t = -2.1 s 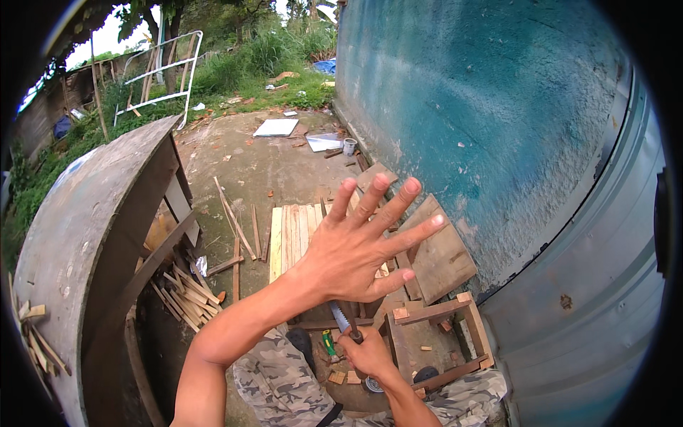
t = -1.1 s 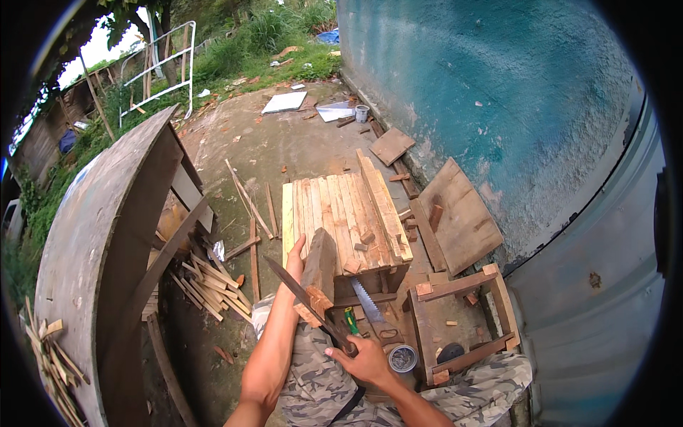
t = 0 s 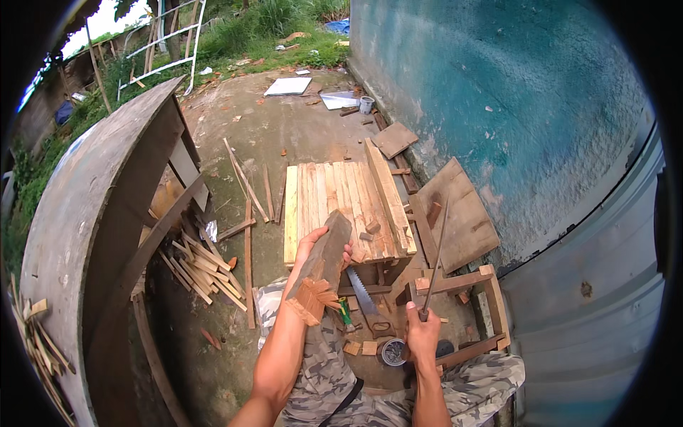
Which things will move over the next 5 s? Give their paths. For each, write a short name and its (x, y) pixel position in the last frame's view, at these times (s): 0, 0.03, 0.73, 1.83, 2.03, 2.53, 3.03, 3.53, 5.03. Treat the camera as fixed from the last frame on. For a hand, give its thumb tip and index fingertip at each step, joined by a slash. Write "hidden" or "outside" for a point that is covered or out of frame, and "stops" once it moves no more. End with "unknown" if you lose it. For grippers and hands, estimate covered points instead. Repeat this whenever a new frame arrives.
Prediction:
machete with wooden handle: (435, 262) (445, 257) (374, 240) (425, 273) (449, 269) (411, 264) (377, 278) (448, 267) (433, 301)
notched dark wooden beam: (323, 264) (326, 259) (344, 251) (387, 274) (385, 276) (382, 278) (387, 276) (368, 275) (381, 279)
left hand: (326, 224)/(347, 231) (325, 222)/(346, 228) (336, 216)/(351, 223) (388, 250)/(398, 257) (385, 253)/(395, 260) (381, 244)/(395, 249) (384, 256)/(398, 264) (364, 248)/(378, 251) (370, 261)/(348, 233)
right hand: (399, 307)/(400, 322) (411, 300)/(410, 317) (369, 312)/(378, 291) (402, 341)/(397, 350) (413, 340)/(410, 346) (432, 322)/(439, 329) (398, 344)/(404, 344) (434, 337)/(434, 343) (405, 351)/(402, 335)

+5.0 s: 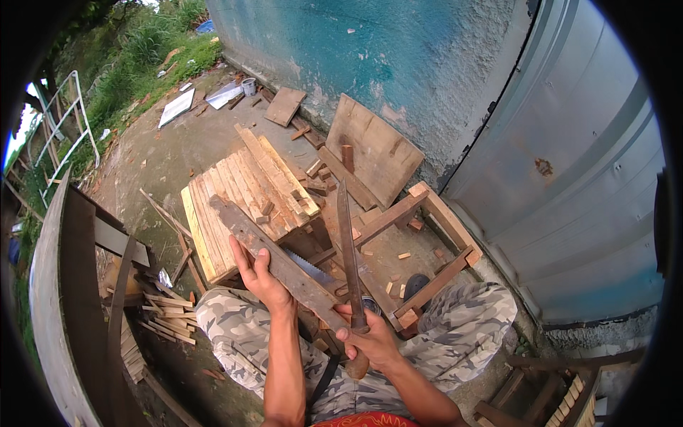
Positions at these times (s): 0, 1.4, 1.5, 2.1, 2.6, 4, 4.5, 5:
machete with wooden handle: (349, 262) (381, 254) (388, 254) (406, 235) (399, 229) (408, 256) (419, 274) (448, 251)
notched dark wooden beam: (280, 265) (350, 313) (340, 308) (334, 308) (342, 303) (324, 302) (312, 310) (303, 287)
left hand: (261, 253)/(234, 235) (322, 287)/(347, 293) (314, 288)/(334, 288) (307, 295)/(331, 290) (314, 302)/(337, 293) (279, 291)/(300, 284) (264, 294)/(291, 290) (301, 281)/(292, 272)
right hand: (336, 329)/(337, 308) (365, 346)/(367, 306) (370, 347)/(370, 311) (357, 328)/(365, 306) (362, 312)/(371, 289) (371, 319)/(385, 305) (396, 328)/(402, 319) (431, 299)/(435, 292)

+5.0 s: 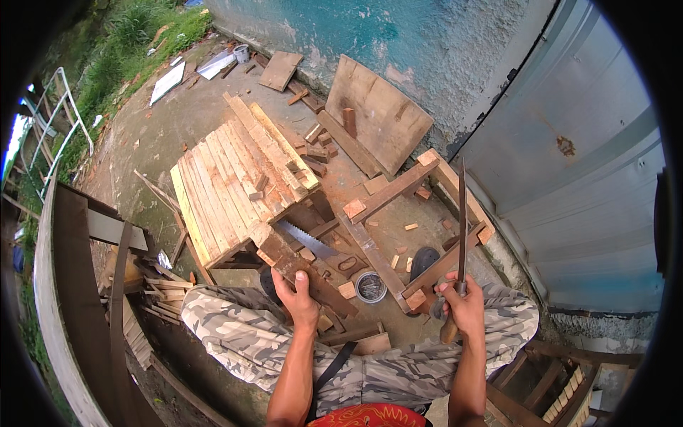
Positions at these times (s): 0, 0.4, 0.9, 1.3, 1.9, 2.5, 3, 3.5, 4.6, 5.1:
machete with wooden handle: (463, 232) (431, 224) (404, 210) (391, 208) (396, 214) (402, 219) (401, 221) (389, 222) (312, 244) (290, 246)
notched dark wooden beam: (301, 273) (265, 211) (231, 210) (230, 248) (208, 239) (157, 207) (182, 202) (181, 216) (269, 281) (256, 263)
left hand: (298, 268)/(288, 255) (281, 238)/(242, 215) (261, 244)/(217, 200) (185, 214)/(221, 208) (150, 220)/(187, 203) (124, 191)/(134, 183) (189, 192)/(178, 185) (199, 237)/(172, 191) (257, 299)/(278, 251) (216, 255)/(253, 230)
right hand: (443, 285)/(447, 277) (418, 284)/(421, 275) (394, 276)/(394, 271) (381, 273)/(381, 269) (382, 270)/(381, 265) (387, 270)/(386, 266) (386, 271)/(386, 268) (378, 278)/(379, 272) (313, 332)/(319, 329) (300, 339)/(308, 333)

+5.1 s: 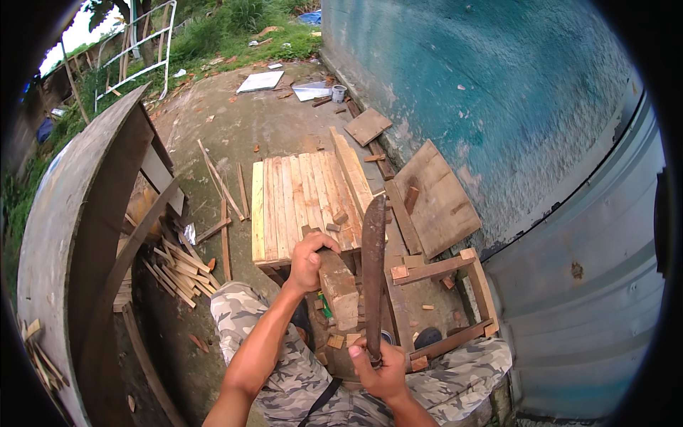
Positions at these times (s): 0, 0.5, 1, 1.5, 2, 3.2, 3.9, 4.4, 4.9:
machete with wooden handle: (374, 275) (364, 273) (359, 267) (353, 268) (375, 277) (337, 244) (291, 171) (289, 179) (291, 182)
notched dark wooden beam: (334, 278) (339, 280) (337, 277) (336, 277) (330, 270) (332, 263) (299, 189) (270, 214) (286, 184)
left hand: (314, 256)/(335, 252) (323, 253)/(337, 251) (323, 250)/(336, 250) (324, 250)/(334, 247) (311, 239)/(327, 241) (312, 229)/(333, 238) (248, 218)/(259, 205) (273, 216)/(257, 189) (260, 184)/(269, 165)
right hand: (350, 349)/(354, 348) (355, 343)/(360, 344) (355, 340)/(359, 349) (354, 340)/(357, 350) (353, 340)/(355, 346) (344, 341)/(349, 335) (287, 242)/(303, 215) (285, 235)/(281, 212) (293, 251)/(296, 216)

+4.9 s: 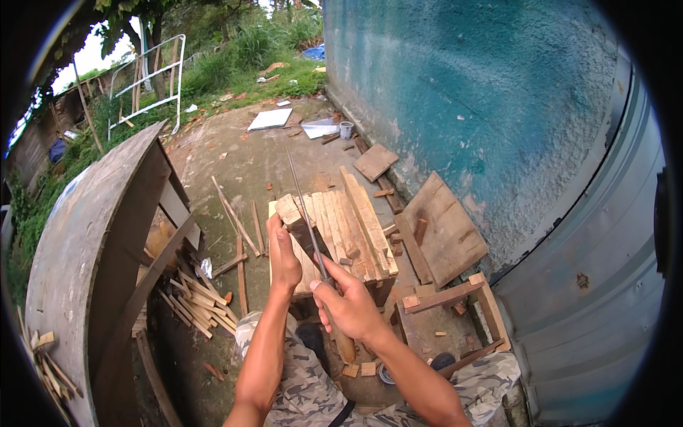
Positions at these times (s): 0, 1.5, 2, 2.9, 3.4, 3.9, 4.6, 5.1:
machete with wooden handle: (308, 223) (342, 210) (345, 192) (350, 183) (349, 188) (343, 186) (358, 184) (348, 185)
notched dark wooden beam: (303, 224) (349, 227) (358, 231) (350, 235) stops
left hand: (281, 225)/(287, 206) (305, 251)/(300, 231) (329, 271)/(326, 241) (300, 231)/(299, 222) (298, 228)/(296, 221) (296, 222)/(293, 218) (310, 218)/(310, 220) (299, 224)/(298, 222)
right hand: (312, 284)/(313, 253) (336, 263)/(326, 242) (349, 222)/(389, 191) (340, 235)/(371, 198) (333, 234)/(363, 197) (350, 225)/(366, 195) (362, 347)/(359, 344) (355, 360)/(343, 350)

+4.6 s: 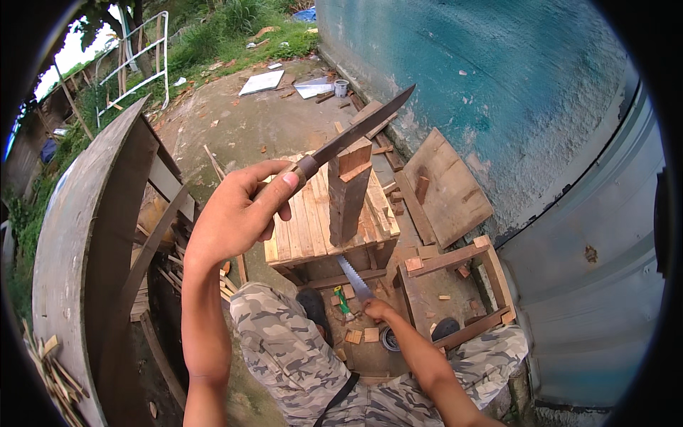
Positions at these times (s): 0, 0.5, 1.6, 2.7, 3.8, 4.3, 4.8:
machete with wooden handle: (351, 135) (340, 136) (322, 128) (356, 173) (341, 162) (351, 163) (345, 157)
notched dark wooden beam: (347, 194) (347, 194) (347, 194) (355, 205) (343, 205) stops
green-handled claw hammer: (343, 302) (343, 302) (374, 294) (382, 222) (378, 214) (390, 210) (389, 206)
left hand: (295, 175)/(298, 178) (284, 183)/(285, 181) (270, 179)/(268, 176) (311, 249)/(301, 225) (289, 240)/(279, 219) (288, 230)/(281, 209) (280, 216)/(277, 201)
right hand: (364, 312)/(361, 309) (357, 325)/(346, 315) (359, 298)/(369, 287) (341, 215)/(366, 204) (341, 207)/(363, 192) (353, 204)/(374, 183) (359, 198)/(371, 192)

